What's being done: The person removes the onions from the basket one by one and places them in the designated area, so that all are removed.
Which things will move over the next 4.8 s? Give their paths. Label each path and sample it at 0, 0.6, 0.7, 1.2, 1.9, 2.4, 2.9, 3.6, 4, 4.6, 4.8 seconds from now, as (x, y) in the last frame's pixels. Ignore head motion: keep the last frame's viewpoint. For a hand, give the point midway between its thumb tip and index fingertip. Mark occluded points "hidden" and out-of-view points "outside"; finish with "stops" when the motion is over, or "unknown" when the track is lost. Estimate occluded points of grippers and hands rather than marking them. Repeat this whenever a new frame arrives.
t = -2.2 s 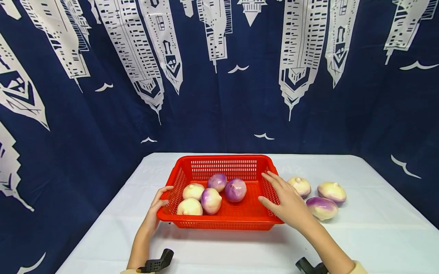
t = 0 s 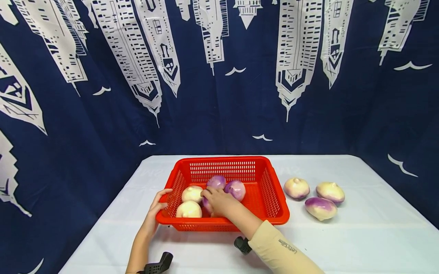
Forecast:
purple and white onion: (209, 203) (213, 202) (213, 201) (215, 198) (219, 189) (227, 186) (242, 184) (261, 182) (275, 182) (293, 184) (297, 184)
right hand: (212, 206) (213, 204) (213, 202) (215, 198) (218, 192) (225, 189) (240, 188) (263, 186) (277, 186) (294, 186) (299, 185)

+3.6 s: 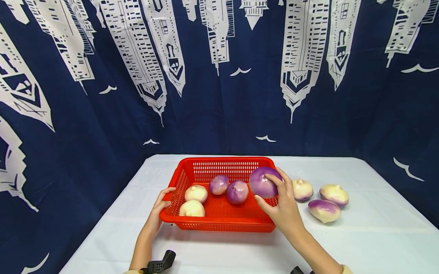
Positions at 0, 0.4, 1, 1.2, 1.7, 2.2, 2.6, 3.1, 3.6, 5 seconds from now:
purple and white onion: (265, 183) (279, 183) (297, 185) (301, 185) (303, 189) (301, 195) (304, 198) (306, 199) (305, 204) hidden
flat purple onion: (324, 211) (324, 211) (324, 211) (324, 211) (324, 211) (324, 211) (334, 210) (338, 212) (340, 213) (354, 229)
right hand: (266, 187) (281, 187) (298, 187) (303, 186) (307, 188) (304, 192) (306, 196) (307, 198) (307, 201) (301, 191)

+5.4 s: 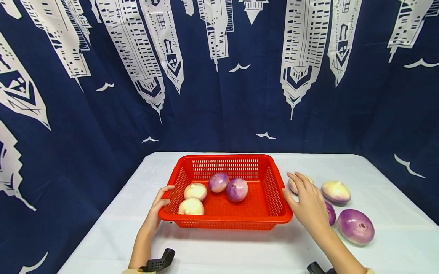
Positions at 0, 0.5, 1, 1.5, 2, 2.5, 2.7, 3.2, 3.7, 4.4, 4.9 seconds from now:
round purple onion: (237, 190) (237, 190) (237, 190) (237, 190) (237, 190) (235, 191) (236, 191) (236, 193) (234, 195) (232, 178) (240, 171)
right hand: (290, 183) (264, 178) (246, 178) (238, 182) (236, 187) (237, 193) (237, 192) (238, 193) (235, 194) (233, 175) (243, 169)

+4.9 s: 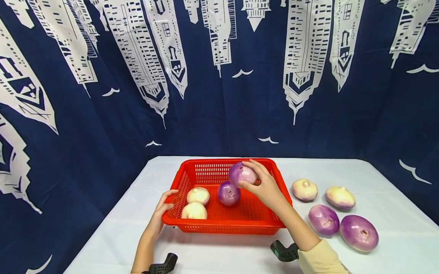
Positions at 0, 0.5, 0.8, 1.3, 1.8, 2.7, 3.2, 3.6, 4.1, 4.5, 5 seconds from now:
round purple onion: (243, 175) (263, 175) (274, 180) (304, 187) (325, 187) (324, 195) (321, 203) stops
right hand: (245, 173) (267, 173) (278, 179) (309, 186) (331, 184) (332, 194) (330, 192) (325, 189) (316, 188) (300, 192) (278, 195)

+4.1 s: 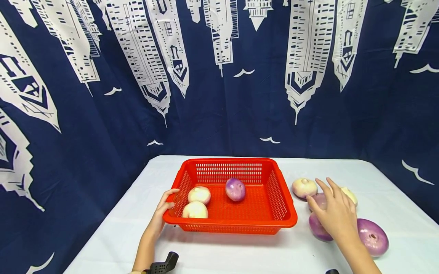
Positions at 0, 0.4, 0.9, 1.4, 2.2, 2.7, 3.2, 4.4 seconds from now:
right hand: (317, 188) (301, 193) (279, 195) (251, 193) (219, 199) (201, 204) (195, 207) (198, 209)

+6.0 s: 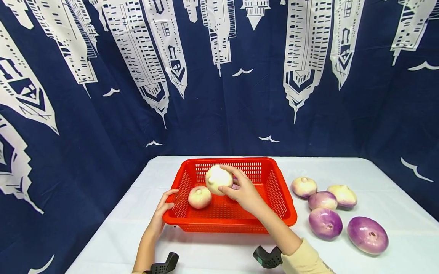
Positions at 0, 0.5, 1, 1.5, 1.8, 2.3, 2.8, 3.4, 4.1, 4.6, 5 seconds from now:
cream-white onion: (219, 180) (246, 177) (275, 182) (316, 186) (341, 191) (355, 202) (352, 210) (349, 213) stops
right hand: (224, 178) (251, 175) (283, 180) (325, 184) (350, 188) (363, 199) (362, 205) (362, 203) (341, 195) (311, 195) (284, 193)

